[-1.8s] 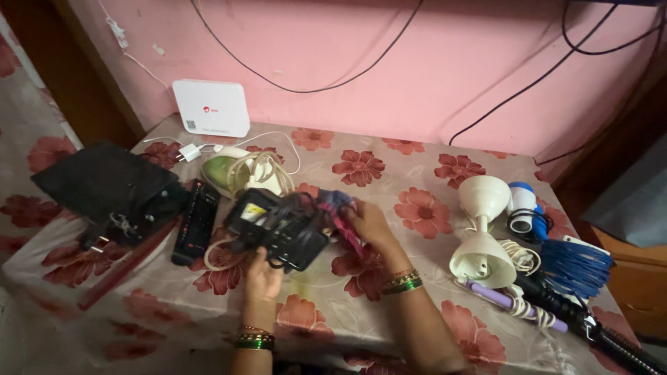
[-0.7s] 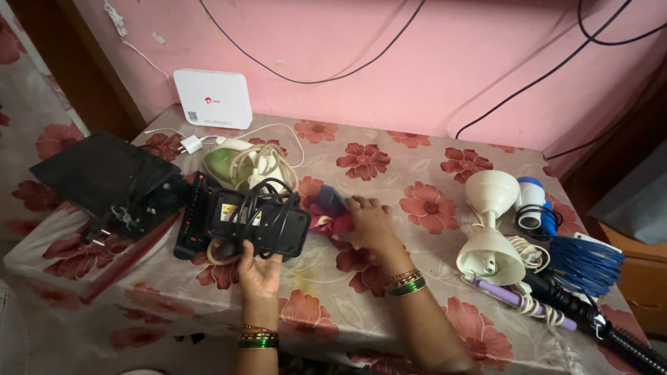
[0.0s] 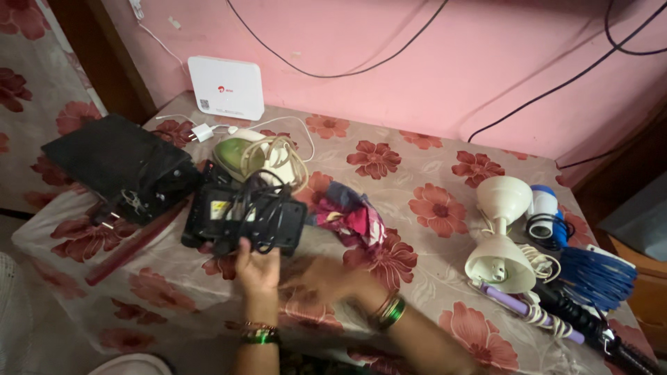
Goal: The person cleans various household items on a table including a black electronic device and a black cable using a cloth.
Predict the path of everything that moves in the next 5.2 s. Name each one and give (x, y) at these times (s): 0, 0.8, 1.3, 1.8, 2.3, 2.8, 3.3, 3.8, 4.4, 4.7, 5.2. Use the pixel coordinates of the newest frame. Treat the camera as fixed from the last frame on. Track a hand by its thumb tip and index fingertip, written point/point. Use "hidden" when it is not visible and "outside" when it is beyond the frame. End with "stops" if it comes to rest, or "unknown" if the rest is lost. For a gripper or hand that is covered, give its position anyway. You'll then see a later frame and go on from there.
black electronic device with wrapped cord: (251, 219) (244, 222) (244, 221) (254, 223) (258, 223) (255, 221) (277, 220) (289, 224) (339, 240) (336, 246) (353, 252)
pink and blue cloth: (349, 219) (349, 219) (349, 219) (358, 214) (333, 192) (332, 210) (318, 203) (315, 212) (406, 192) (362, 245) (407, 211)
left hand: (243, 240)/(245, 217) (231, 250)/(238, 224) (229, 245)/(240, 220) (235, 243)/(249, 222) (240, 244)/(252, 225) (244, 242)/(251, 222) (274, 245)/(266, 222) (300, 257)/(294, 235) (330, 267)/(324, 237) (336, 277)/(342, 245) (327, 278)/(356, 257)
right hand: (298, 309)/(281, 290) (280, 325)/(272, 323) (282, 324)/(276, 317) (314, 231)/(324, 225) (340, 217)/(338, 203) (337, 228)/(335, 221) (327, 223)/(316, 200) (317, 234)/(296, 215) (441, 185)/(431, 182) (376, 244)/(370, 244) (420, 208)/(416, 190)

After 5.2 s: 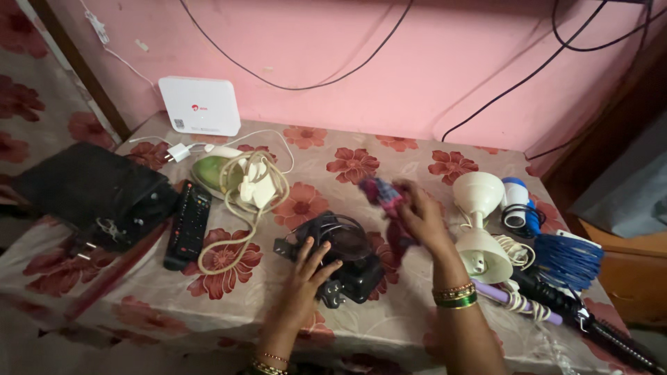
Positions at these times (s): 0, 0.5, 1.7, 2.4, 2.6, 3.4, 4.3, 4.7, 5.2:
black electronic device with wrapped cord: (339, 257) (329, 262) (342, 260) (358, 258) (352, 252) (333, 242) (312, 239) (306, 239) (309, 226)
pink and blue cloth: (390, 211) (352, 259) (375, 212) (306, 221) (353, 206) (370, 285) (379, 244) stops
left hand: (315, 285)/(342, 262) (320, 283)/(338, 268) (326, 281)/(344, 271) (335, 274)/(355, 264) (331, 271)/(350, 263) (320, 271)/(320, 255) (301, 275)/(310, 239) (300, 276)/(305, 238) (308, 266)/(295, 238)
right hand: (401, 208)/(395, 190) (377, 280)/(356, 263) (389, 212)/(386, 196) (330, 211)/(327, 212) (362, 200)/(356, 203) (367, 218)/(365, 220) (329, 278)/(325, 205) (328, 279)/(322, 213) (325, 268)/(319, 222)

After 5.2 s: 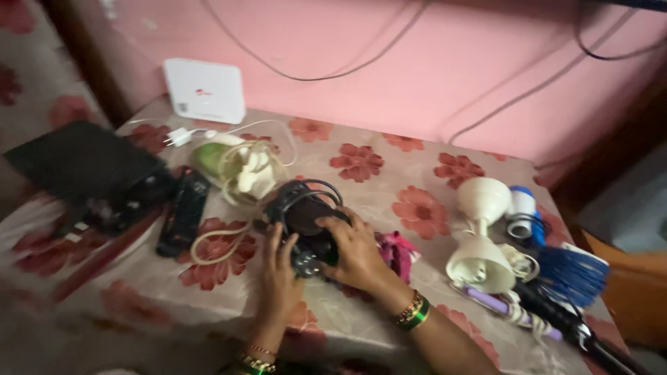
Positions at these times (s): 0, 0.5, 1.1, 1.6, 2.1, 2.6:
black electronic device with wrapped cord: (310, 224) (401, 166) (436, 183) stops
pink and blue cloth: (395, 255) (395, 255) (395, 255) (395, 255) (339, 259) (346, 255)
left hand: (304, 265)/(294, 235) (306, 261)/(291, 235) (308, 264)/(300, 241) (309, 265)/(302, 245) (301, 264)/(293, 244) (254, 198)/(223, 184)
right hand: (322, 268)/(320, 221) (393, 202)/(417, 169) (410, 198)/(450, 171) (407, 197)/(448, 173) (362, 256)/(359, 225) (349, 253)/(346, 230)

